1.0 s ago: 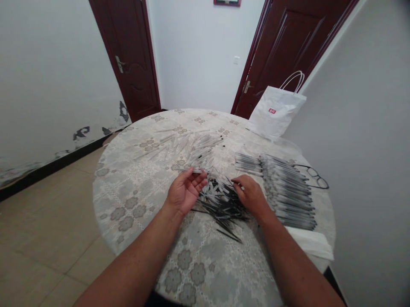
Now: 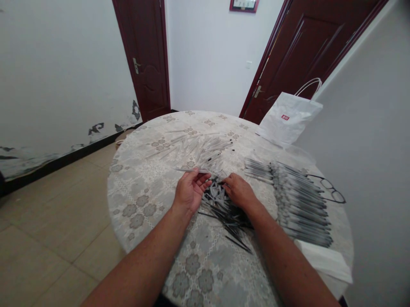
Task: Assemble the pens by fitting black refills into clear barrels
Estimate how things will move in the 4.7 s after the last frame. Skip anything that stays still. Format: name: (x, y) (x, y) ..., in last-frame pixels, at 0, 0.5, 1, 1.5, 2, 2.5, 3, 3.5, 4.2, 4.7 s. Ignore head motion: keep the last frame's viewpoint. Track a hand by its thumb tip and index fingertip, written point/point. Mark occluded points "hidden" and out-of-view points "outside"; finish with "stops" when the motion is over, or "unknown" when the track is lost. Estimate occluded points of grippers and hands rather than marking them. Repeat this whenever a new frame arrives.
clear pen barrel: (194, 171) (198, 172) (200, 171) (200, 171) (201, 172) (204, 173) (206, 174) (209, 176) (210, 177) (210, 179)
small pen tip: hidden hidden hidden (222, 174) (222, 175) (224, 176) (224, 177) (226, 180) (228, 182) (227, 184)
left hand: (200, 171)/(199, 171) (204, 173)/(202, 173) (206, 173)/(204, 174) (206, 174)/(204, 173) (207, 174)/(204, 173) (212, 174)/(210, 172) (215, 177)/(215, 174) (218, 178)/(217, 176) (220, 180)/(219, 179) (219, 180)/(219, 180)
right hand: (224, 186)/(223, 185) (224, 184)/(225, 186) (226, 183)/(226, 183) (229, 180)/(223, 175) (227, 178)/(227, 177) (226, 180)/(226, 176) (226, 181)/(226, 178) (228, 180)/(226, 186) (230, 182)/(229, 194) (230, 184)/(229, 196)

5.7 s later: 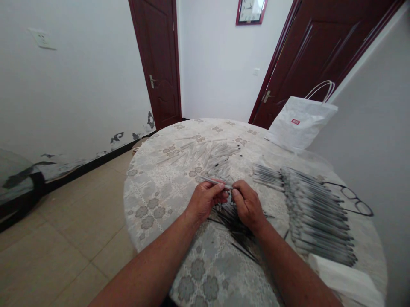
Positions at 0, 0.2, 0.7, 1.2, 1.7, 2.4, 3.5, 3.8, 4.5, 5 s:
clear pen barrel: (217, 183) (217, 183) (224, 174) (244, 180) (243, 188) (240, 191) (231, 184) (229, 183) (228, 184) (226, 184)
left hand: (224, 185)/(224, 184) (224, 184)/(224, 185) (199, 173)/(201, 175) (199, 182)/(200, 179) (202, 179)/(202, 175) (197, 179)/(198, 177) (213, 175)/(212, 176) stops
right hand: (235, 191)/(233, 195) (235, 190)/(234, 200) (243, 182)/(239, 189) (259, 187)/(259, 183) (259, 189)/(260, 188) (257, 191)/(256, 191) (251, 193)/(247, 188) (248, 196)/(245, 189) (245, 191)/(242, 188) (236, 193)/(234, 191)

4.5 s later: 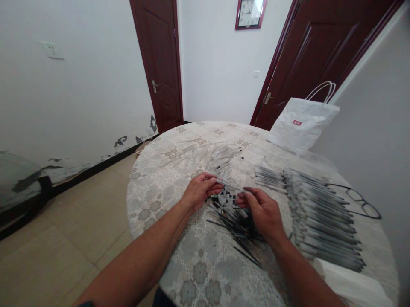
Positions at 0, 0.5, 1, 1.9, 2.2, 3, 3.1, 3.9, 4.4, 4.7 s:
clear pen barrel: (230, 186) (228, 186) (258, 181) (263, 182) hidden hidden hidden hidden hidden hidden
clear pen barrel: hidden hidden hidden hidden hidden (224, 176) (225, 177) (225, 187) (205, 173) (209, 173)
left hand: (217, 180)/(215, 178) (217, 178)/(216, 178) (212, 176)/(212, 177) (204, 184)/(206, 179) (205, 185)/(207, 181) (206, 183)/(208, 181) (207, 183)/(208, 180) (219, 188)/(223, 183) (211, 176)/(210, 177) (213, 174)/(210, 174)
right hand: (246, 193)/(244, 190) (238, 195)/(236, 193) (256, 186)/(256, 185) (267, 186)/(264, 185) (243, 176)/(239, 174) (236, 176)/(235, 175) (239, 176)/(237, 175) (235, 197)/(231, 197) (261, 194)/(257, 191) (261, 200)/(259, 198)

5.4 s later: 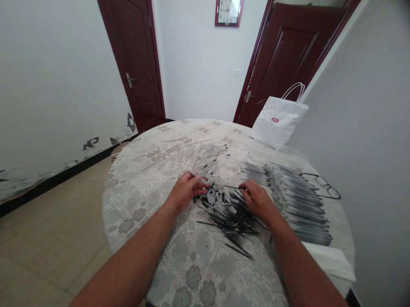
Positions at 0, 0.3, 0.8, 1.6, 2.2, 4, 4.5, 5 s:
clear pen barrel: (201, 178) (209, 189) (207, 189) (201, 177) (203, 180) (216, 197) (195, 174) (191, 174)
black pen refill: (235, 188) (226, 192) (218, 193) (222, 188) (219, 189) (217, 198) hidden hidden
left hand: (202, 176)/(200, 178) (212, 192)/(213, 193) (209, 192)/(211, 193) (203, 178)/(201, 178) (204, 179)/(203, 179) (221, 200)/(219, 197) (195, 174)/(196, 175) (194, 174)/(194, 174)
right hand: (242, 191)/(240, 192) (233, 193)/(228, 193) (218, 207)/(210, 195) (238, 194)/(232, 192) (235, 196)/(229, 193) unknown

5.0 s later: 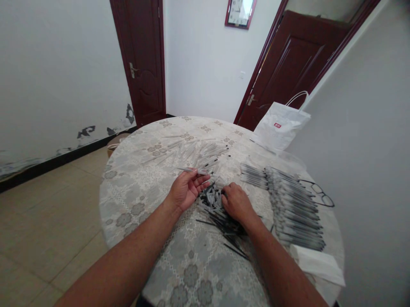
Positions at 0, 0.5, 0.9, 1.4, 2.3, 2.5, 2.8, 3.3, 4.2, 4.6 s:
clear pen barrel: (195, 171) (196, 173) (204, 177) (209, 181) (209, 183) (210, 184) (209, 183) (210, 184) (210, 187) (211, 188)
left hand: (198, 172)/(197, 172) (201, 173)/(198, 173) (211, 180)/(207, 178) (215, 184)/(213, 183) (218, 187)/(215, 186) (218, 188)/(215, 187) (217, 187)/(215, 186) (218, 189)/(215, 187) (219, 192)/(217, 190) (219, 193)/(217, 190)
right hand: (224, 195)/(223, 194) (225, 191)/(224, 191) (225, 194)/(225, 190) (225, 193)/(226, 191) (226, 195)/(225, 193) (227, 193)/(225, 199) (227, 196)/(227, 192) (227, 197)/(226, 194) (230, 198)/(227, 205) (227, 200)/(226, 202)

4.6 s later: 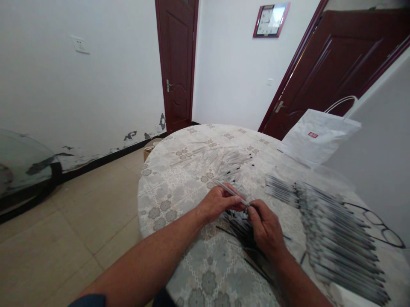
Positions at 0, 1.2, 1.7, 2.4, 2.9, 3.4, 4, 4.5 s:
clear pen barrel: (233, 194) (246, 191) (262, 189) (244, 189) (242, 191) (242, 193) (244, 198) (280, 189)
left hand: (242, 200)/(240, 198) (236, 185)/(233, 183) (226, 192)/(228, 189) (226, 178)/(225, 175) (230, 182)/(228, 179) (232, 184)/(230, 183) (242, 195)/(240, 192) (219, 180)/(218, 178)
right hand: (250, 210)/(248, 211) (259, 206)/(255, 201) (271, 200)/(269, 196) (260, 203)/(256, 200) (256, 206)/(251, 202) (255, 208)/(251, 208) (250, 208)/(246, 205) (280, 193)/(279, 194)

